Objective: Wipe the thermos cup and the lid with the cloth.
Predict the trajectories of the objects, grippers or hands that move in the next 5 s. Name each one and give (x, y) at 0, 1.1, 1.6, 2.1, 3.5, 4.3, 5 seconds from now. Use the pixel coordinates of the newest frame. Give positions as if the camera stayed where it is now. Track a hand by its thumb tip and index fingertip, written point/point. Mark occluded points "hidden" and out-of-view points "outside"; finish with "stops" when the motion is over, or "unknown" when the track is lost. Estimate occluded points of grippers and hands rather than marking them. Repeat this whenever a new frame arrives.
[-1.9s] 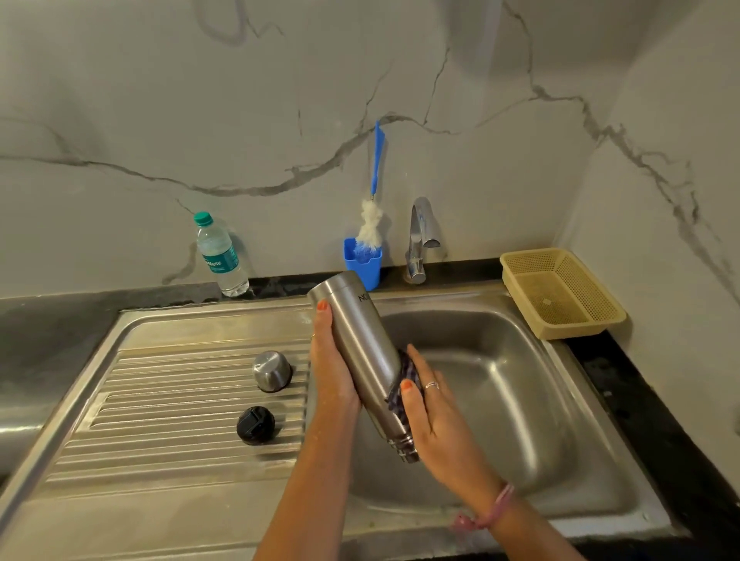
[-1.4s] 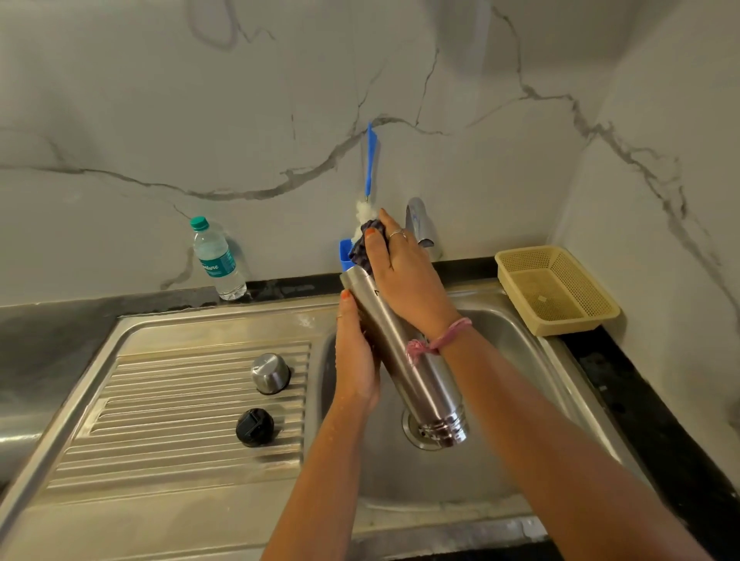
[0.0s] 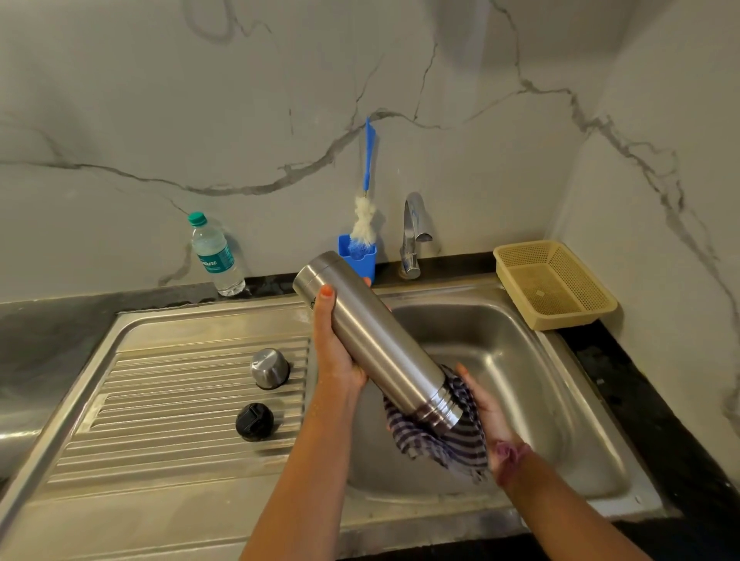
stainless steel thermos: (376, 339) (373, 319) (373, 327) (377, 321) (391, 297) (370, 299) (363, 308)
purple checkered cloth: (445, 437) (425, 364) (427, 363) (430, 365) (451, 364) (437, 356) (413, 356)
left hand: (347, 286)/(357, 286) (375, 274)/(345, 283) (374, 282)/(342, 301) (384, 281)/(359, 298) (414, 296)/(394, 286) (403, 279)/(358, 297) (393, 289)/(343, 321)
right hand: (460, 393)/(406, 398) (400, 394)/(415, 332) (410, 384)/(426, 328) (411, 386)/(423, 334) (418, 382)/(432, 332) (432, 379)/(449, 314) (422, 376)/(417, 314)

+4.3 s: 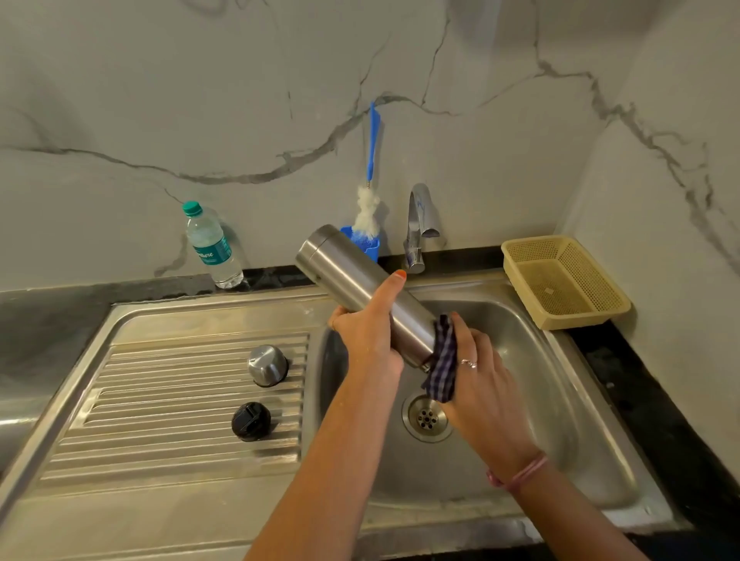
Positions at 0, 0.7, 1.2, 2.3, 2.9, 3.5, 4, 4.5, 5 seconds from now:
stainless steel thermos: (372, 298) (365, 308) (386, 312) (406, 325) (416, 356) (359, 329) (217, 310) (153, 344) (155, 352)
purple checkered cloth: (442, 360) (417, 359) (452, 373) (467, 407) (498, 410) (453, 399) (355, 373) (331, 378) (331, 380)
left hand: (408, 279)/(360, 295) (397, 288)/(344, 320) (426, 314)/(374, 301) (405, 317)/(336, 254) (395, 358)/(427, 311) (358, 357)/(335, 303) (248, 345)/(211, 308) (194, 366)/(162, 345) (197, 371)/(166, 352)
right hand: (436, 383)/(456, 316) (426, 379)/(422, 316) (414, 397)/(412, 341) (434, 415)/(430, 386) (469, 422)/(459, 401) (449, 387)/(424, 377) (359, 357)/(340, 351) (343, 358)/(338, 350) (345, 362)/(338, 355)

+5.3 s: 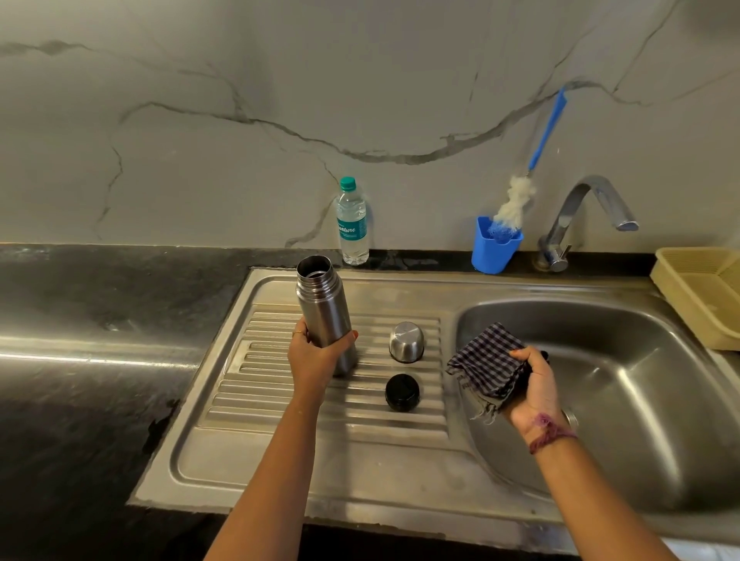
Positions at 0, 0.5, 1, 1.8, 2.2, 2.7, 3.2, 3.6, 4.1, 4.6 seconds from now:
black thermos lid: (402, 392) (402, 392) (402, 391) (489, 382) (584, 371) (643, 367) (651, 365) (643, 363) (648, 363) (626, 364)
purple checkered cloth: (489, 367) (495, 373) (503, 384) (569, 393) (622, 378) (685, 373) (697, 364) (698, 361) (695, 367) (664, 376)
left hand: (357, 338)/(325, 316) (358, 350)/(294, 339) (426, 403)/(384, 369) (514, 404)/(492, 368) (615, 390)/(571, 369) (657, 380)/(660, 372) (661, 374)/(655, 369) (665, 376)/(662, 370) (660, 377)/(652, 366) (639, 381)/(653, 376)
right hand: (508, 349)/(496, 342) (513, 357)/(503, 348) (524, 370)/(512, 362) (584, 382)/(569, 367) (606, 386)/(588, 362) (668, 403)/(659, 337) (675, 396)/(654, 340) (680, 396)/(654, 382) (675, 407)/(651, 347) (653, 405)/(659, 334)

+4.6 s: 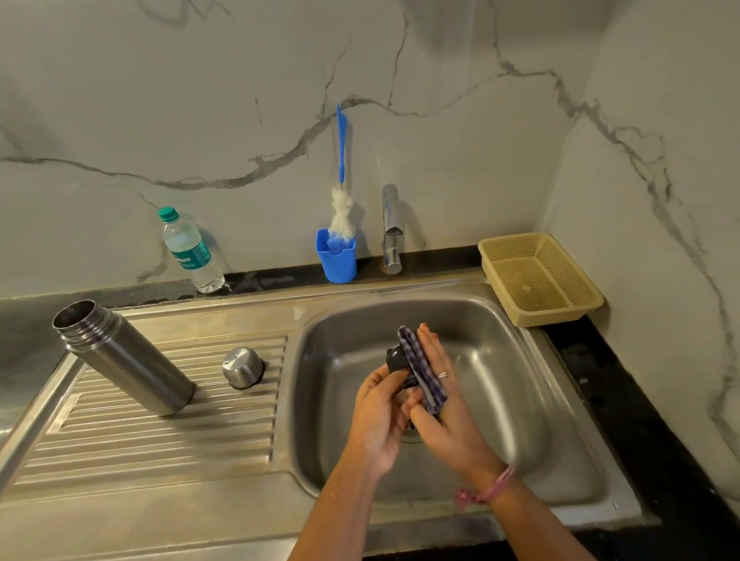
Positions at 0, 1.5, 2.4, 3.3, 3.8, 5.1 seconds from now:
black thermos lid: (399, 362) (330, 366) (326, 362) (353, 377) stops
purple checkered cloth: (422, 370) (347, 363) (343, 358) (371, 368) (372, 371) (383, 392)
left hand: (410, 377)/(420, 370) (326, 363)/(348, 361) (337, 363)/(336, 348) (360, 396)/(332, 341) (369, 393)/(343, 347) (361, 367)/(376, 374)
right hand: (413, 399)/(418, 330) (329, 394)/(342, 325) (325, 393)/(334, 327) (363, 393)/(337, 344) (359, 393)/(348, 344) (379, 406)/(377, 356)

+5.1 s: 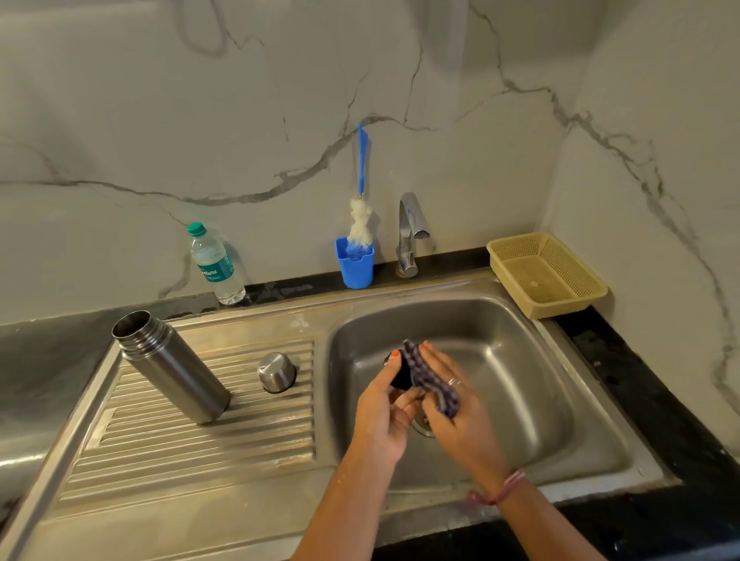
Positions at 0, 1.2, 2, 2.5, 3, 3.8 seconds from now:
black thermos lid: (400, 370) (399, 357) (382, 363) (386, 360) (385, 359) (383, 355)
purple checkered cloth: (429, 378) (429, 353) (408, 368) (416, 364) (421, 361) (413, 359)
left hand: (404, 358)/(417, 365) (402, 355)/(409, 358) (384, 350)/(389, 352) (379, 351)/(388, 349) (379, 358)/(384, 354) (378, 346)/(386, 341)
right hand: (425, 392)/(420, 346) (424, 366)/(414, 317) (418, 380)/(386, 362) (421, 368)/(387, 346) (426, 369)/(399, 333) (419, 368)/(393, 338)

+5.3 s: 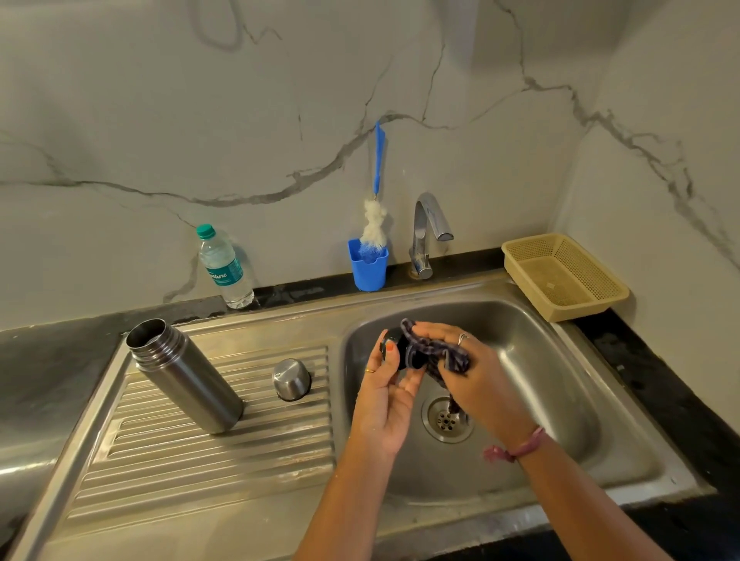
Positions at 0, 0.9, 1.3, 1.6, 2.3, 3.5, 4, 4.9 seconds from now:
black thermos lid: (402, 352) (403, 353) (403, 354) (401, 354) (395, 355) (403, 357) (389, 366) (344, 414)
purple checkered cloth: (438, 353) (442, 362) (444, 362) (442, 363) (433, 364) (435, 367) (422, 382) (402, 395)
left hand: (397, 349)/(397, 336) (402, 360)/(402, 343) (404, 359)/(401, 344) (401, 353)/(409, 342) (405, 349)/(408, 335) (407, 355)/(411, 345) (397, 361)/(396, 352) (362, 440)/(350, 387)
right hand: (438, 361)/(415, 329) (445, 370)/(419, 336) (448, 366)/(421, 334) (445, 372)/(417, 338) (437, 374)/(405, 341) (438, 388)/(425, 332) (428, 400)/(410, 349) (411, 407)/(386, 371)

